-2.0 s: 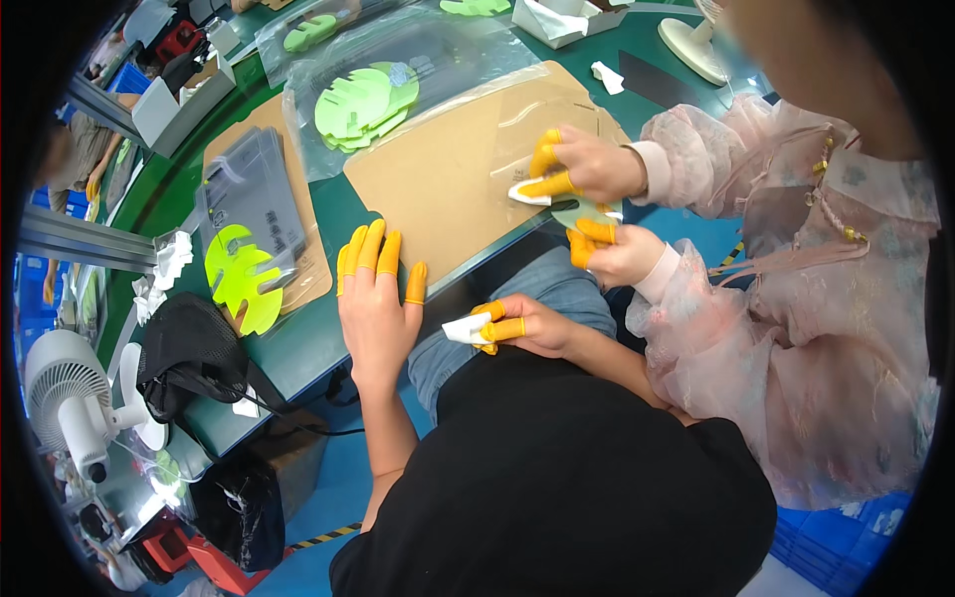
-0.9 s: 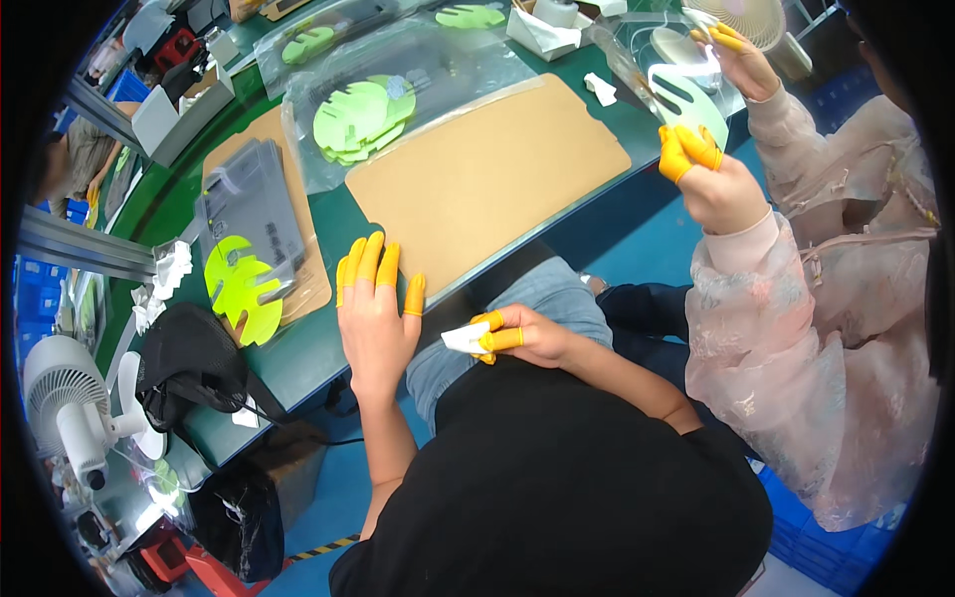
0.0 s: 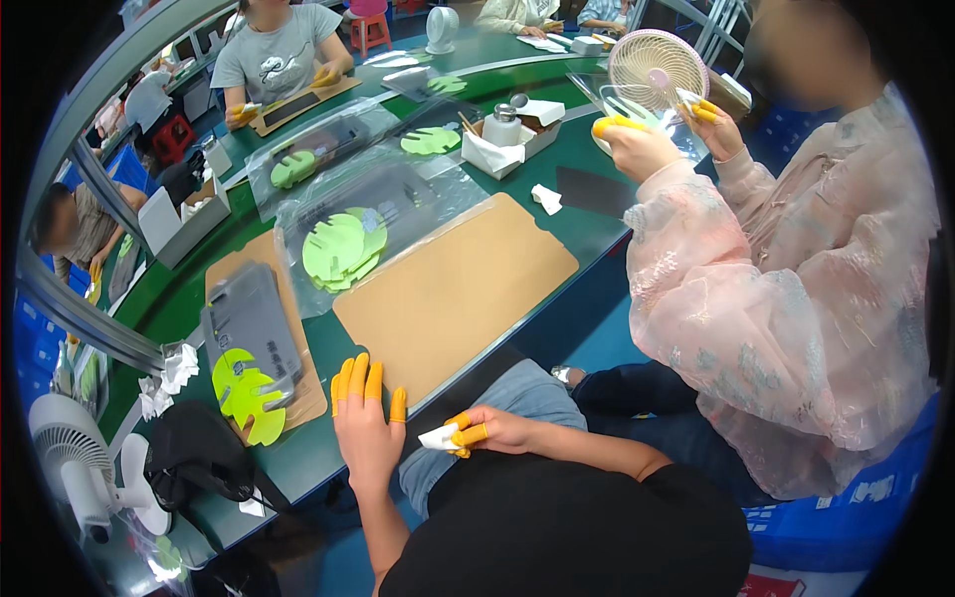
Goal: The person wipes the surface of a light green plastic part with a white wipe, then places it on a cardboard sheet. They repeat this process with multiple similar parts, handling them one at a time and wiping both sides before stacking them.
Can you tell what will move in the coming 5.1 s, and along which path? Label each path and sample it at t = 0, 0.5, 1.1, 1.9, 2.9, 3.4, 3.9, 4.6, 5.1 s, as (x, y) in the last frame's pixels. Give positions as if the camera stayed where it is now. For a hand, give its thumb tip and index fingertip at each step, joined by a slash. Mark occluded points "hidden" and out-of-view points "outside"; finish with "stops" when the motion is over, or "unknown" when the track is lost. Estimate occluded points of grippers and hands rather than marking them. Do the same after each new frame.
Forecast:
right hand: (458, 440)/(447, 443) (452, 437)/(441, 439) (453, 434)/(439, 439) (452, 430)/(438, 433) (541, 357)/(527, 357) (524, 367)/(511, 369) (526, 370)/(513, 371) (518, 378)/(506, 381) (483, 409)/(472, 412)

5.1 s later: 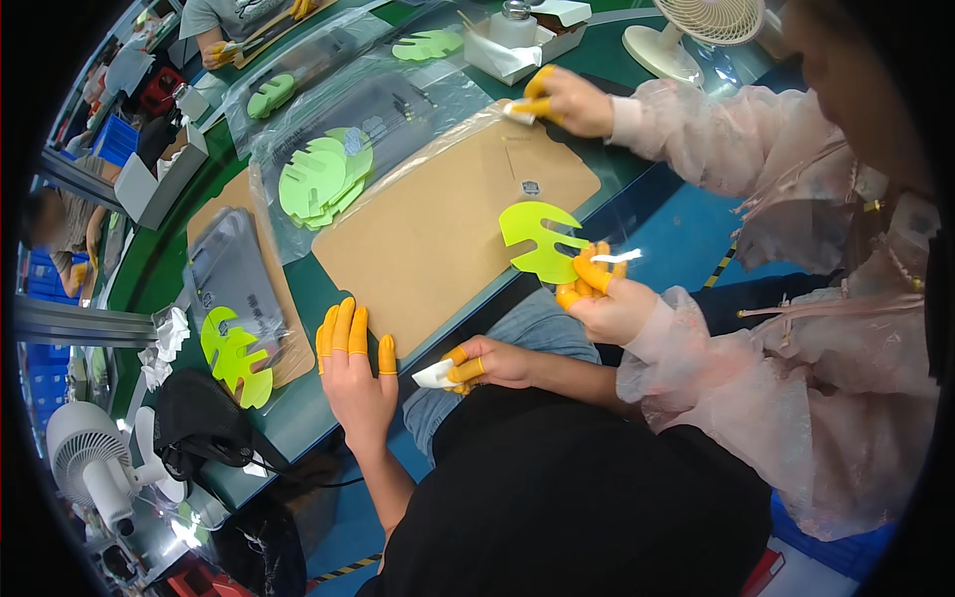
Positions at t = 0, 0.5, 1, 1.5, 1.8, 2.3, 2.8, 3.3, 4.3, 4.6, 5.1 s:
right hand: (487, 352)/(475, 355) (450, 374)/(437, 378) (448, 375)/(437, 380) (449, 375)/(436, 378) (449, 375)/(436, 378) (447, 374)/(435, 377) (447, 373)/(437, 377) (451, 374)/(438, 376) (466, 365)/(451, 368) (464, 367)/(453, 372) (455, 366)/(442, 372)

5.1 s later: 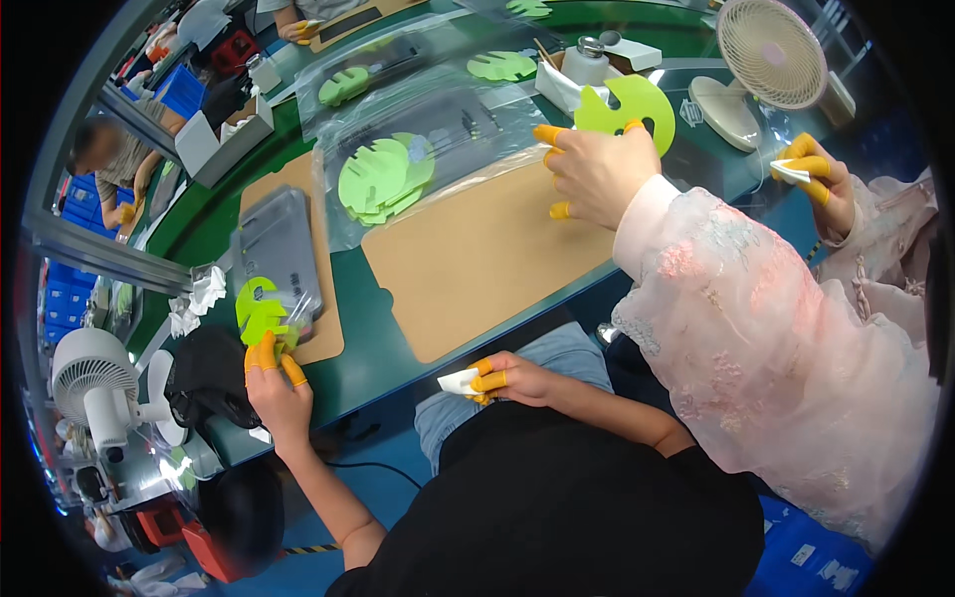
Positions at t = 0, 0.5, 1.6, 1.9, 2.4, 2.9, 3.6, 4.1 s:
white folded wipe: (458, 382) (459, 379) (462, 374) (483, 379) (601, 246) (606, 228) (598, 222) (609, 181)
clear plastic sheet with round green tab: (278, 266) (276, 268) (257, 320) (351, 305) (442, 277) (470, 268) (485, 267) (483, 284)
left hand: (285, 357)/(270, 337) (291, 347)/(272, 330) (219, 399)/(207, 385) (279, 369)/(280, 346) (346, 335)/(361, 312) (386, 320)/(398, 297) (409, 316)/(410, 294) (399, 347)/(405, 324)
right hand: (476, 380)/(462, 383) (477, 380)/(464, 382) (481, 378)/(467, 380) (502, 382)/(489, 384) (615, 269)/(599, 243) (624, 254)/(610, 228) (612, 245)/(601, 220) (623, 199)/(610, 184)

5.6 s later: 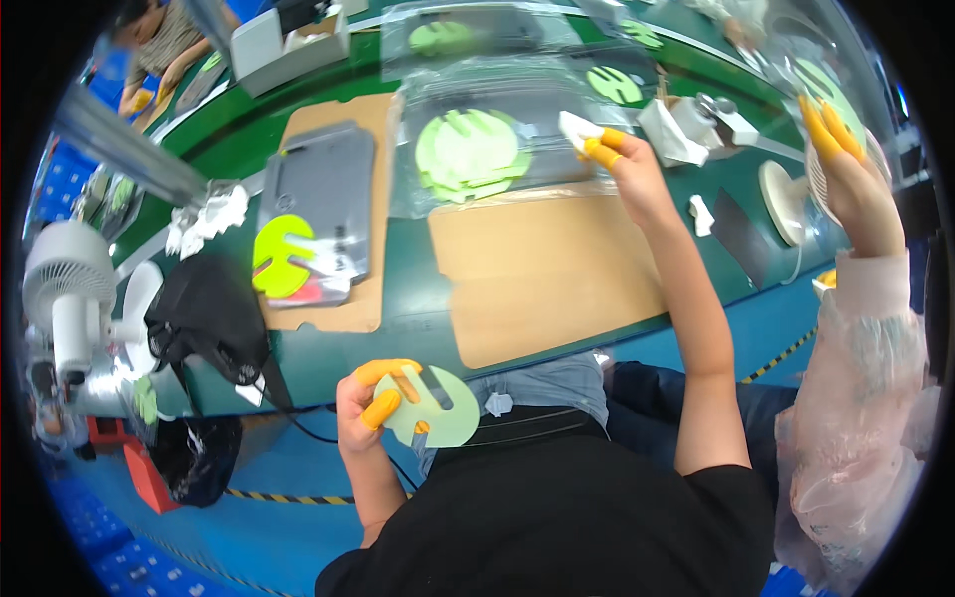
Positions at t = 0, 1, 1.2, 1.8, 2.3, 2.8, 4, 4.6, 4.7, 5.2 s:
white folded wipe: (577, 130) (701, 103) (710, 106) (677, 213) (508, 267) (627, 233) (567, 292) (563, 304) (582, 299) (563, 321)
clear plastic sheet with round green tab: (495, 379) (563, 279) (573, 276) (573, 277) (577, 281) (573, 280) (551, 279) (525, 271) (525, 269) (549, 281)
left hand: (392, 396)/(405, 368) (476, 303)/(479, 275) (491, 300)/(492, 273) (489, 297)/(483, 290) (491, 304)/(477, 308) (490, 305)/(474, 322) (471, 296)/(462, 304) (452, 293)/(440, 291) (451, 292)/(440, 291) (472, 296)/(462, 306)
right hand: (587, 148)/(578, 142) (715, 117)/(713, 104) (721, 118)/(713, 102) (688, 234)/(688, 216) (541, 301)/(535, 286) (633, 263)/(632, 257) (576, 345)/(573, 327) (565, 350)/(567, 345) (581, 352)/(583, 345) (576, 366)/(577, 343)

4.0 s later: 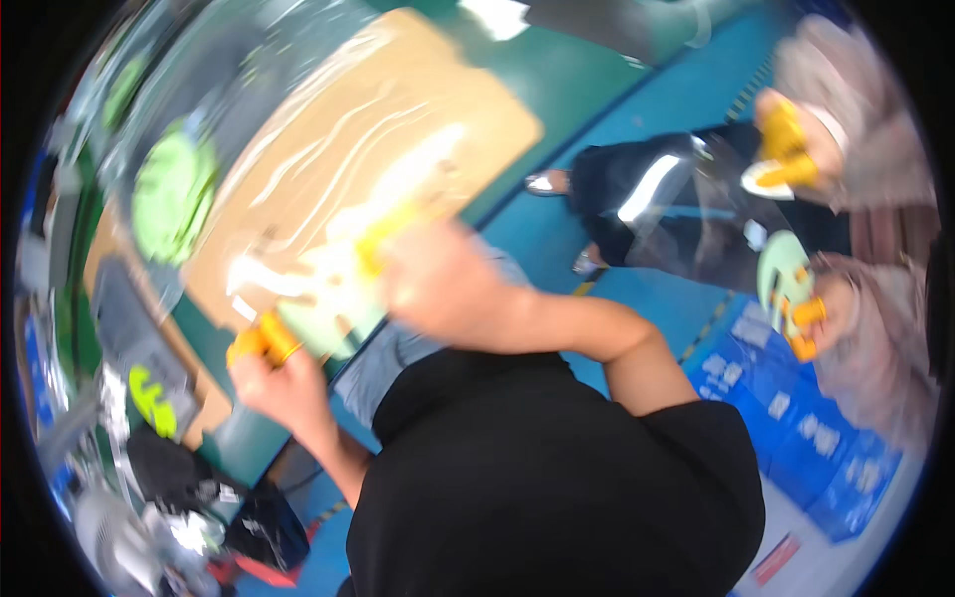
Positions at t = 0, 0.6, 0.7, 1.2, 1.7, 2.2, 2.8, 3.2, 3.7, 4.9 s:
white folded wipe: (358, 239) (346, 272) (369, 245) (369, 279) (392, 243) (415, 189) (418, 176) (350, 309) (301, 311) (515, 114)
clear plastic sheet with round green tab: (346, 224) (328, 224) (325, 223) (345, 227) (347, 220) (349, 226) (345, 229) (347, 228) (352, 218) (352, 220)
right hand: (406, 293)/(392, 272) (386, 319)/(387, 309) (410, 306)/(409, 294) (421, 318)/(403, 292) (433, 272)/(429, 260) (450, 227)/(450, 222) (452, 203)/(446, 197) (402, 324)/(363, 305) (368, 325)/(367, 321) (540, 150)/(529, 119)

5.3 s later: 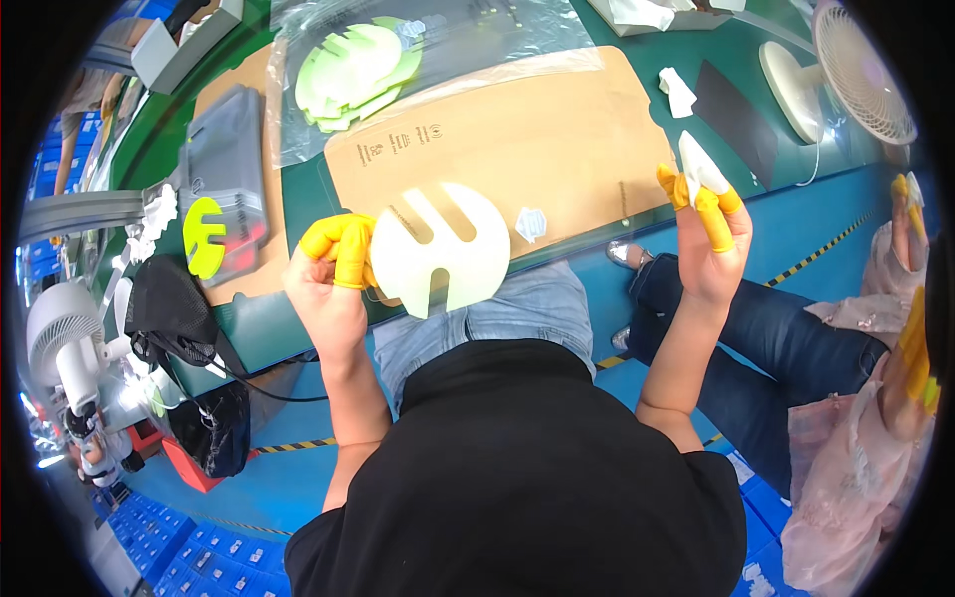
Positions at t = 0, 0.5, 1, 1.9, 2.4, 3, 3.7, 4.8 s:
white folded wipe: (698, 166) (700, 132) (700, 126) (783, 167) (689, 156) (673, 158) (631, 114) (587, 141)
clear plastic sheet with round green tab: (510, 194) (508, 209) (499, 203) (477, 180) (477, 172) (504, 176) (509, 180) (495, 175)
left hand: (356, 232)/(360, 223) (338, 238)/(350, 228) (339, 238)/(346, 227) (315, 247)/(318, 214) (340, 243)/(328, 214) (393, 247)/(407, 232) (402, 237)/(408, 227) (392, 241)/(399, 225)
right hand: (709, 200)/(702, 165) (719, 183)/(708, 139) (713, 171)/(704, 120) (774, 204)/(775, 171) (697, 195)/(699, 158) (679, 189)/(670, 155) (647, 150)/(648, 122) (612, 185)/(603, 164)

